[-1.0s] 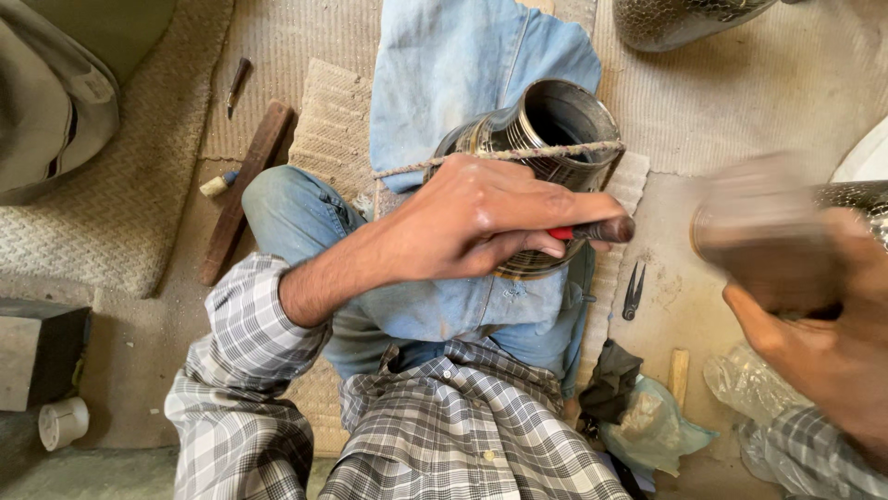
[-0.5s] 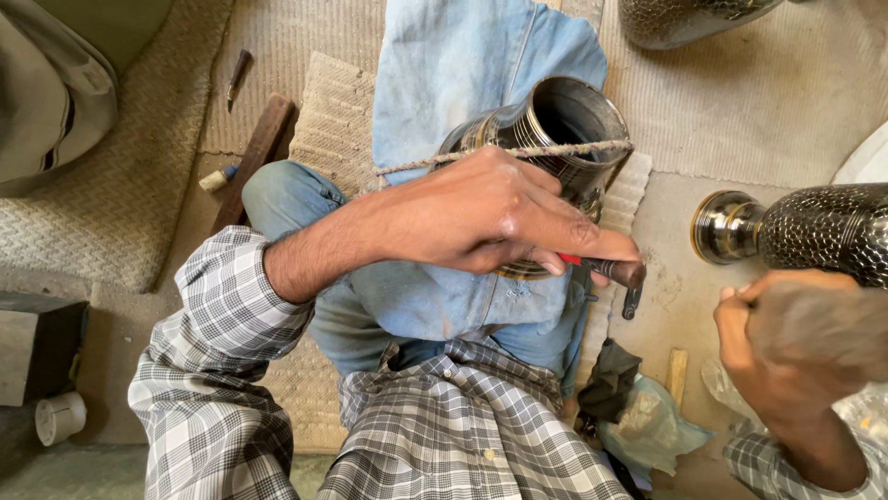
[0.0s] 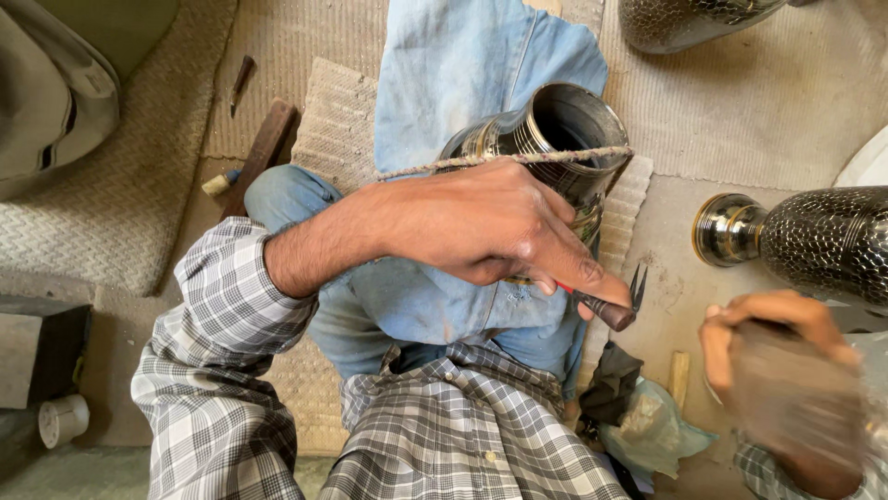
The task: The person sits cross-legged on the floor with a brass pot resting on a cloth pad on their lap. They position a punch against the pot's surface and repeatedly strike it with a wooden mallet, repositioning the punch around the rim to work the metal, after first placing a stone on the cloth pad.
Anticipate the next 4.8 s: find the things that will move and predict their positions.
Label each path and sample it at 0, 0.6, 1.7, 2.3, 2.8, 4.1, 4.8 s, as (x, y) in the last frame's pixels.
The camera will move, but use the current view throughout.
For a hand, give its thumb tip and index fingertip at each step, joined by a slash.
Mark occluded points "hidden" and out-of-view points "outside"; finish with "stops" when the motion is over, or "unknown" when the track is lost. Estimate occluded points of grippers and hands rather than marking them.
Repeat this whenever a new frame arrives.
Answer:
metal punch with red band: (590, 300) (555, 203) hidden (545, 216) (601, 245) (606, 244) (553, 213)
dark wooden mallet bar: (794, 396) (770, 172) (638, 217) (672, 163) (710, 257) (777, 285) (706, 201)
left hand: (548, 288)/(622, 291) (548, 227)/(564, 164) (502, 249)/(454, 205) (548, 234)/(545, 207) (589, 258)/(641, 217) (574, 255)/(642, 224) (549, 233)/(579, 180)
right hand: (707, 327)/(769, 321) (751, 238)/(789, 209) (785, 240)/(663, 187) (773, 231)/(745, 140) (753, 294)/(799, 236) (731, 305)/(788, 295) (745, 253)/(769, 197)

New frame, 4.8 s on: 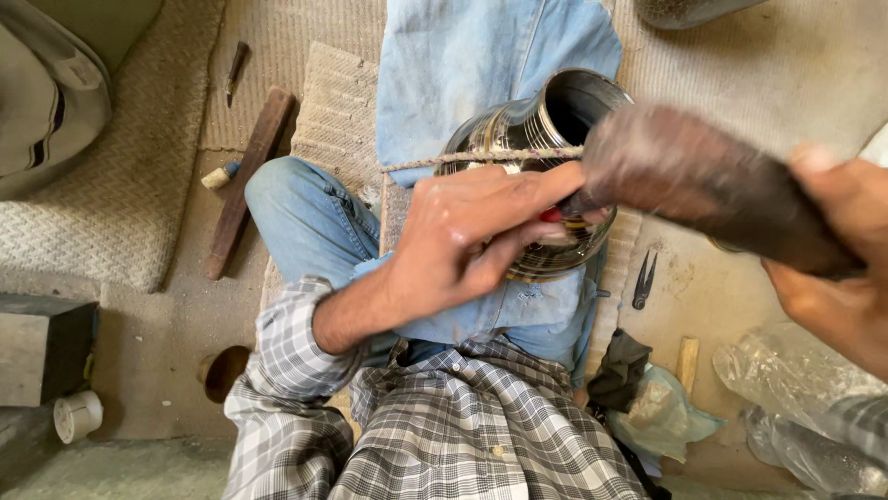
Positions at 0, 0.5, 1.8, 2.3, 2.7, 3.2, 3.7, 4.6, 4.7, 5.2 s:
metal punch with red band: (559, 211) (506, 211) (582, 259) (614, 300) (611, 257) (578, 254) (490, 241) (544, 219) (582, 189) (651, 189)
dark wooden mallet bar: (721, 192) (736, 122) (759, 231) (709, 314) (757, 272) (812, 269) (675, 223) (781, 441) (823, 362) (754, 245)
left hand: (555, 230)/(588, 177) (523, 222)/(520, 196) (559, 260)/(604, 245) (575, 294)/(657, 290) (585, 270)/(646, 260) (549, 261)/(597, 235) (525, 240)/(516, 211) (558, 219)/(576, 199) (588, 202)/(611, 169) (646, 192)/(689, 171)
right hand: (762, 246)/(791, 187) (784, 220)/(750, 138) (773, 304)/(797, 249) (712, 322)/(790, 314) (713, 301)/(806, 288) (767, 297)/(795, 275) (751, 265)/(748, 172) (824, 403)/(861, 370) (766, 345)/(817, 322) (663, 291)/(746, 258)

